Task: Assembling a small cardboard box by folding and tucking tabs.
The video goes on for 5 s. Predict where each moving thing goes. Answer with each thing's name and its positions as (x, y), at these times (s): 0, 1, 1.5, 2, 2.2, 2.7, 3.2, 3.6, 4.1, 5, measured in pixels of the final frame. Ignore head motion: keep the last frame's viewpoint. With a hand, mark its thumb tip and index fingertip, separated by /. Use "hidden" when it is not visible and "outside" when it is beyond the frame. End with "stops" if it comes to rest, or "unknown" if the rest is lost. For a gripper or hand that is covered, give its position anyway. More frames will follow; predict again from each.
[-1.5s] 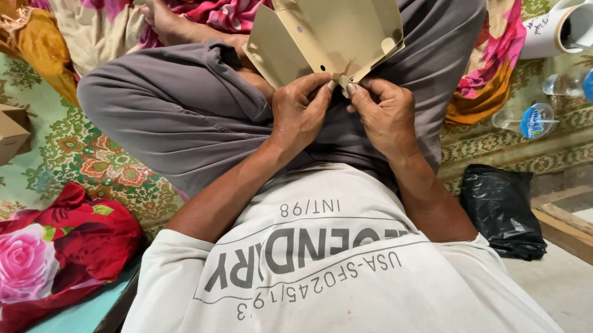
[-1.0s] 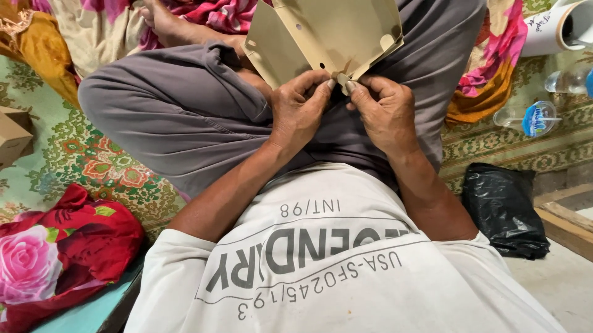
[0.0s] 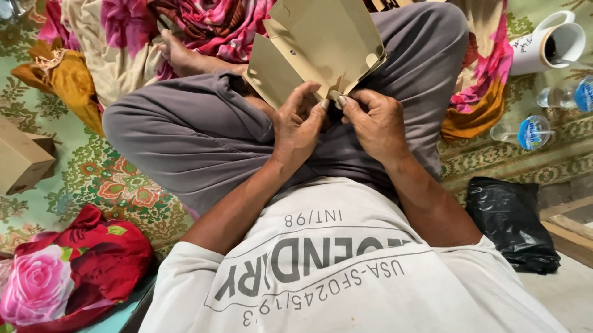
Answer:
partly folded brown cardboard box: (317, 53) (311, 36) (310, 39) (311, 43) stops
left hand: (324, 101)/(320, 85) (318, 98)/(322, 92) (324, 96)/(326, 94) (325, 99)/(327, 93) (324, 99)/(327, 92) (325, 101)/(328, 92) (323, 100)/(327, 87) (325, 104)/(330, 92) (316, 91)/(322, 82) (322, 91)/(332, 88)
right hand: (342, 97)/(340, 102) (342, 92)/(340, 97) (339, 91)/(338, 96) (339, 93)/(338, 95) (340, 93)/(338, 95) (340, 95)/(338, 96) (341, 96)/(340, 100) (340, 95)/(338, 99) (339, 95)/(338, 96) (344, 102)/(338, 80)

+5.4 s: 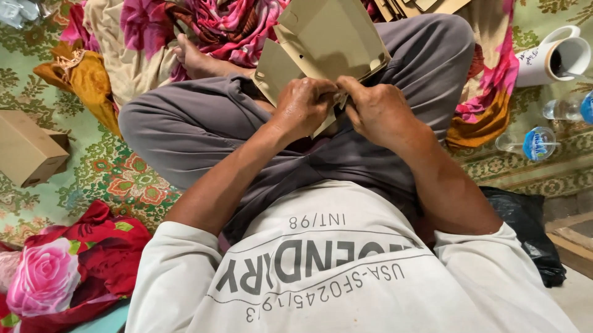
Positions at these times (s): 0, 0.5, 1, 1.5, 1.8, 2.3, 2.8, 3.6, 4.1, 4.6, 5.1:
partly folded brown cardboard box: (322, 49) (321, 50) (321, 55) (329, 53) (330, 52) (331, 52) (333, 57) (335, 50) (332, 53) (336, 61) (316, 50)
left hand: (330, 98)/(340, 97) (330, 96)/(332, 99) (339, 113)/(337, 102) (329, 110)/(334, 100) (330, 110)/(334, 100) (330, 110)/(332, 99) (327, 112)/(333, 111) (327, 109)/(332, 96) (312, 90)/(315, 83) (283, 70)/(283, 61) (281, 10)/outside
right hand: (352, 104)/(341, 83) (351, 105)/(347, 98) (349, 104)/(347, 94) (345, 109)/(341, 98) (348, 94)/(349, 85) (334, 90)/(336, 96) (347, 95)/(349, 104) (341, 121)/(347, 115) (344, 114)/(346, 116) (349, 107)/(352, 108) (334, 102)/(335, 88)

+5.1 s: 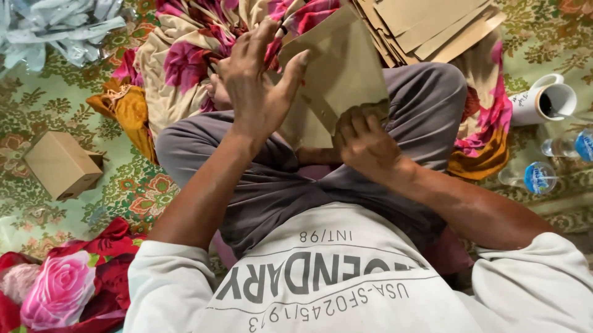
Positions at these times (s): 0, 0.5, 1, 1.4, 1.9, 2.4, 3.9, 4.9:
partly folded brown cardboard box: (329, 85) (319, 79) (309, 90) (310, 98) (302, 96) (291, 95) (299, 104) (297, 97)
left hand: (302, 54)/(273, 21) (295, 49)/(294, 39) (297, 78)/(306, 76) (304, 89)/(318, 85) (305, 124)/(303, 108) (317, 130)/(316, 127) (329, 150)/(335, 145) (320, 124)/(324, 129)
right hand: (343, 128)/(344, 116) (328, 126)/(328, 113) (336, 134)/(361, 123) (331, 128)/(353, 94) (325, 128)/(353, 94) (315, 146)/(325, 115) (336, 110)/(338, 124) (340, 120)/(343, 120)

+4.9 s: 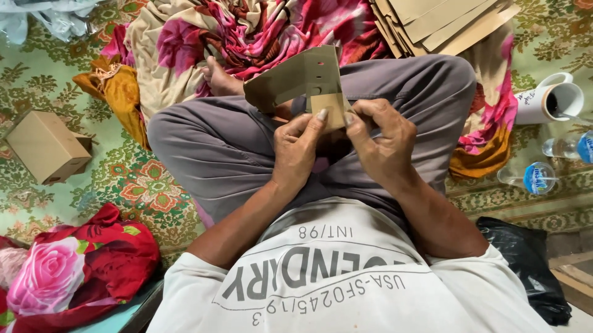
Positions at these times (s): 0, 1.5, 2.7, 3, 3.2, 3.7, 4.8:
partly folded brown cardboard box: (301, 85) (313, 87) (316, 64) (295, 25) (294, 39) (302, 35) (299, 86)
left hand: (323, 115)/(327, 120) (326, 124)/(328, 136) (314, 105)/(308, 94) (298, 84)/(297, 77) (293, 87)/(296, 84) (302, 85)/(300, 79) (325, 146)/(321, 138)
right hand: (346, 112)/(349, 113) (363, 108)/(363, 106) (353, 82)/(349, 84) (336, 64)/(333, 60) (338, 71)/(334, 72) (333, 64)/(330, 62) (343, 132)/(339, 132)

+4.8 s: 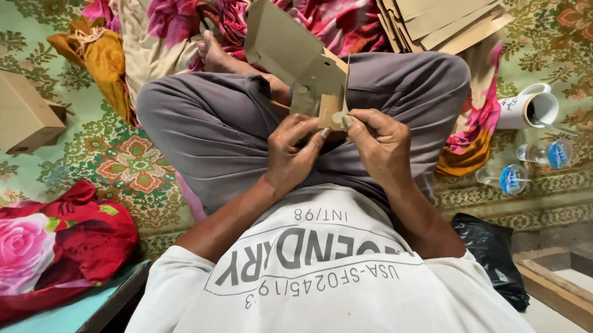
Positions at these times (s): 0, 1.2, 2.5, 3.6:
partly folded brown cardboard box: (308, 67) (300, 99) stops
left hand: (327, 131)/(324, 123) (320, 146)/(324, 139) (316, 139)/(317, 138) (314, 137)/(315, 141)
right hand: (348, 118)/(344, 118) (347, 137)/(342, 136) (333, 140)/(329, 140) (329, 140)/(327, 144)

